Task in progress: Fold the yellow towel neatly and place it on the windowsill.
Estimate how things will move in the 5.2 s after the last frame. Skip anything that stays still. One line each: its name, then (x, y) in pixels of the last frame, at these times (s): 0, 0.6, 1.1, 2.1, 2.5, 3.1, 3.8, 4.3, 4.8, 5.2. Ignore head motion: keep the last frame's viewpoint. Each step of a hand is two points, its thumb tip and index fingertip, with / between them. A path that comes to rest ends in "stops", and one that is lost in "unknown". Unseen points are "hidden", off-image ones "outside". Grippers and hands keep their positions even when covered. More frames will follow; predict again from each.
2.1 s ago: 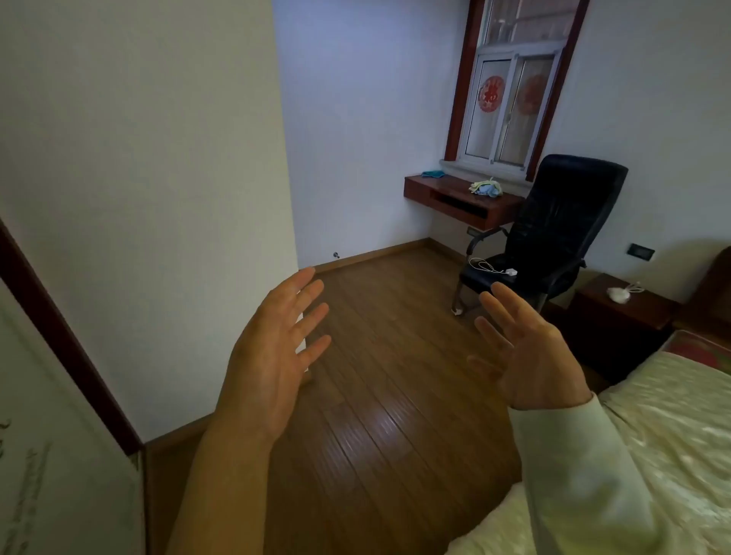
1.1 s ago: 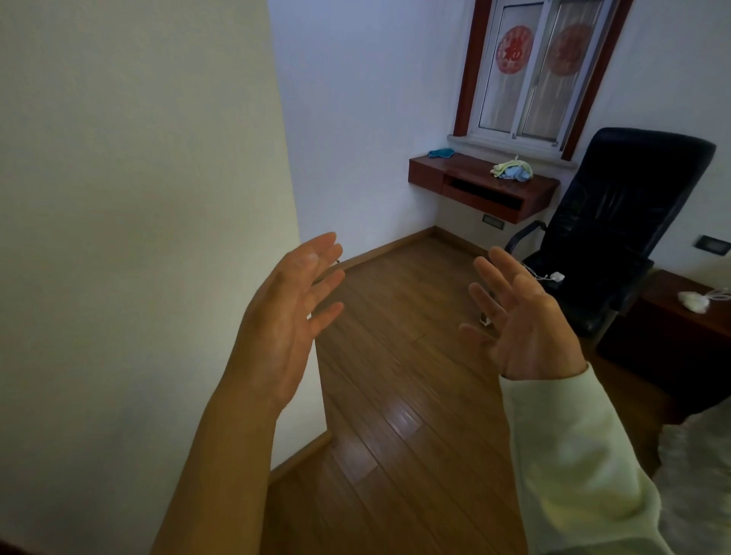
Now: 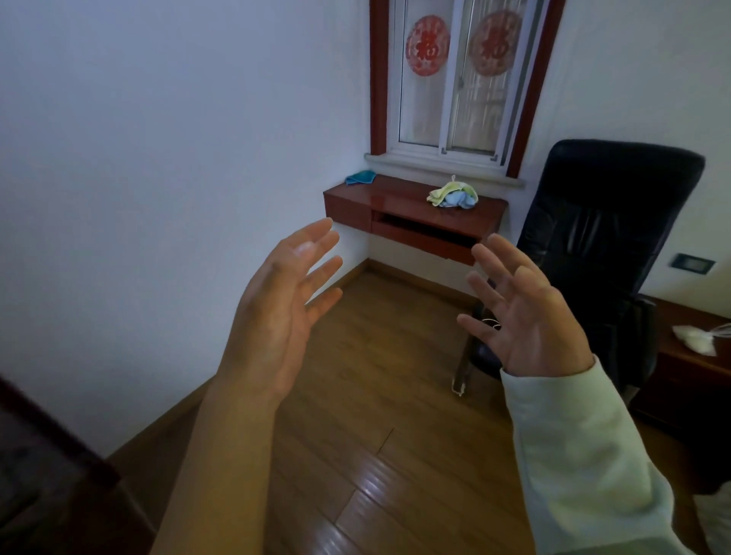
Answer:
yellow towel: (449, 191) (449, 191) (449, 191) (449, 191) (449, 191) (449, 181) (438, 126) (409, 121) (401, 133) (411, 133)
left hand: (310, 239)/(327, 210) (390, 134)/(393, 127) (386, 120)/(388, 116) (423, 126)/(426, 123) (439, 167)/(441, 167) (441, 175)/(447, 173) (436, 104)/(443, 98) (405, 105)/(410, 98) (394, 111)/(401, 104) (396, 121)/(403, 121)
right hand: (506, 299)/(476, 228) (463, 134)/(457, 127) (429, 127)/(433, 121) (442, 122)/(447, 124) (454, 151)/(455, 147) (456, 156)/(460, 152) (441, 125)/(445, 116) (430, 125)/(432, 122) (410, 130)/(409, 128) (426, 122)/(422, 115)

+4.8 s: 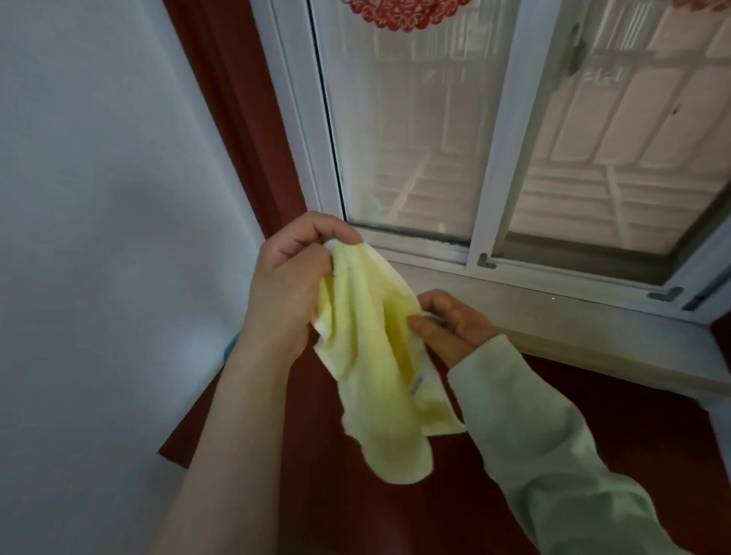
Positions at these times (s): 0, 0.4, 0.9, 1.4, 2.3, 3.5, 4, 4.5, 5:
yellow towel: (378, 357) (421, 345) (457, 355) (464, 363) (470, 383) (481, 414) (511, 407) (575, 427) hidden
left hand: (321, 270)/(354, 249) (341, 315)/(379, 321) (446, 360)/(431, 320) (437, 342)/(436, 324) (434, 364)/(441, 362) (404, 361)/(410, 369) (454, 399)/(447, 385) (490, 392)/(490, 380) unknown
right hand: (409, 318)/(407, 313) (476, 278)/(463, 263) (491, 266)/(476, 263) (523, 275)/(506, 268) (522, 328)/(534, 297) (513, 335)/(558, 348) (540, 324)/(583, 334) (609, 339)/(663, 352) unknown

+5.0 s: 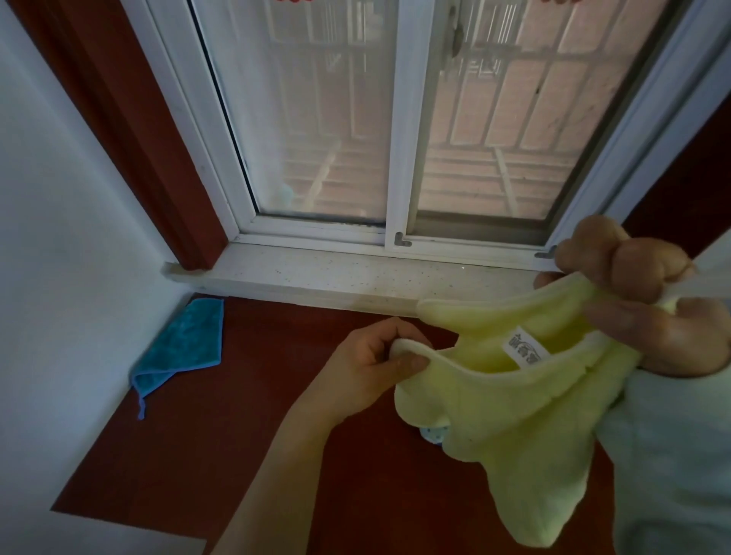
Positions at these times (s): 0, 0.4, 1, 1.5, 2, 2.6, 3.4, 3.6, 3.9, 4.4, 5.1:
yellow towel: hidden hidden hidden (374, 358) (455, 331) (500, 367) outside (680, 496) (678, 452) (596, 395) (578, 320)

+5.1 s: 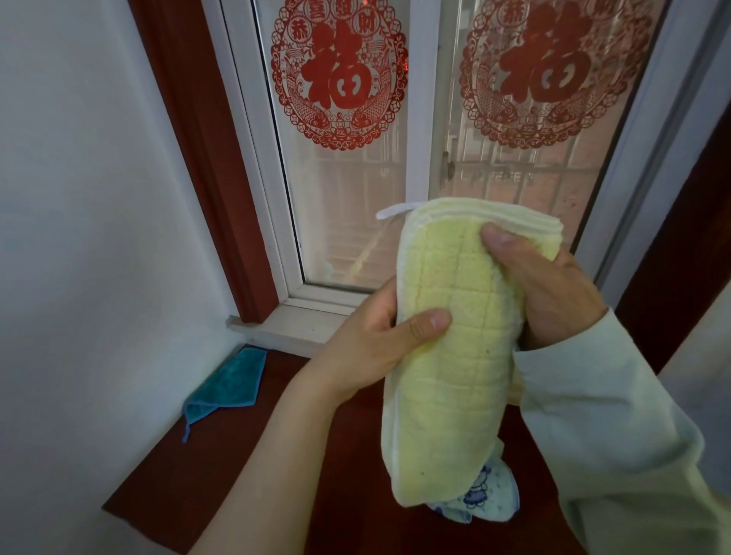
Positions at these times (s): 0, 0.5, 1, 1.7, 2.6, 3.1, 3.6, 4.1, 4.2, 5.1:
yellow towel: (457, 343) (433, 341) (442, 341) (437, 347) (448, 333) (425, 299) (443, 302) outside outside hidden
left hand: (449, 314)/(442, 275) (417, 257)/(412, 237) (433, 318)/(414, 253) (416, 314)/(398, 254) (410, 288)/(415, 275) (410, 313)/(390, 265) (420, 315)/(384, 235) (726, 476)/(706, 301) outside unknown
right hand: (485, 235)/(469, 220) (451, 325)/(446, 291) (456, 316)/(491, 248) (456, 340)/(453, 269) (463, 312)/(468, 261) (442, 300)/(469, 242) (468, 305)/(513, 230) outside unknown

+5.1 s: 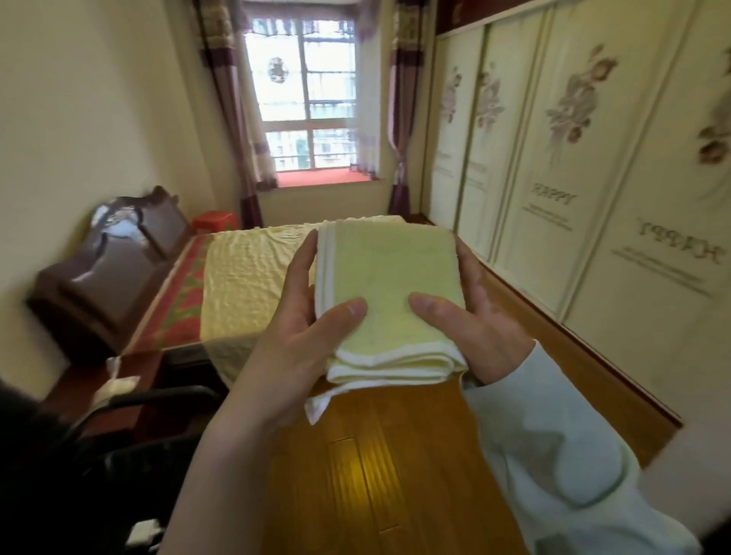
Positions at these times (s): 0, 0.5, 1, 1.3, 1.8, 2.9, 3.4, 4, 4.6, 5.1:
yellow towel: (391, 298) (511, 233) (528, 189) (550, 177) (556, 164) (522, 140) (485, 137) (447, 130) (410, 131) (379, 132)
left hand: (373, 298)/(334, 223) (497, 221)/(482, 179) (514, 173)/(510, 146) (540, 163)/(535, 143) (547, 150)/(542, 136) (522, 132)/(516, 123) (485, 129)/(478, 122) (449, 123)/(443, 117) (411, 124)/(405, 119) (380, 126)/(375, 122)
right hand: (419, 293)/(456, 223) (529, 222)/(557, 184) (539, 175)/(560, 148) (560, 164)/(578, 144) (563, 150)/(576, 134) (532, 130)/(535, 121) (494, 126)/(491, 121) (455, 121)/(452, 116) (416, 124)/(414, 119) (385, 125)/(383, 120)

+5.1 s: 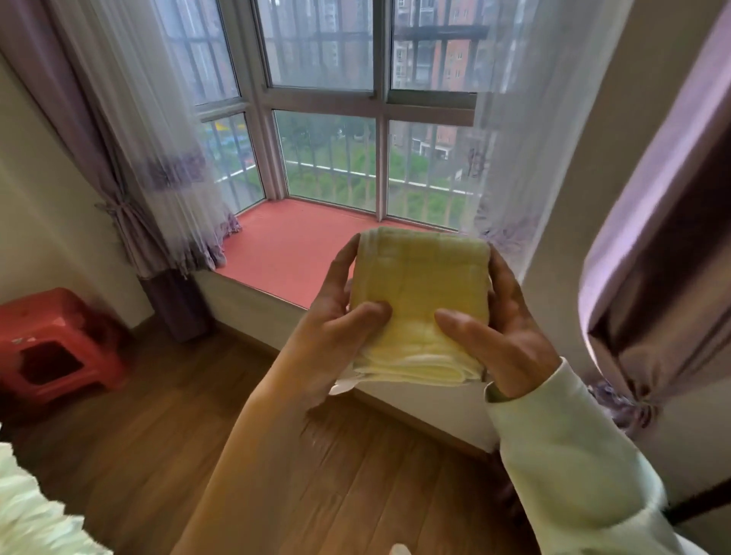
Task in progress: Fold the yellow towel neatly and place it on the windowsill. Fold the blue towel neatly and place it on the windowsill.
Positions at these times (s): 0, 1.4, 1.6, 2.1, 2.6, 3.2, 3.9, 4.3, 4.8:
yellow towel: (419, 303) (404, 288) (406, 303) (404, 303) (399, 302) (399, 302) hidden hidden hidden
left hand: (385, 309)/(369, 239) (391, 262)/(390, 248) (393, 277)/(392, 264) (393, 277)/(390, 267) (386, 166)/(386, 158) (304, 83)/(299, 64) (206, 113)/(179, 90) (94, 151)/(20, 117) unknown
right hand: (439, 321)/(474, 241) (405, 268)/(422, 255) (406, 281)/(423, 270) (405, 276)/(423, 268) (402, 169)/(416, 160) (321, 82)/(326, 65) (234, 103)/(217, 92) (139, 127)/(83, 108) unknown

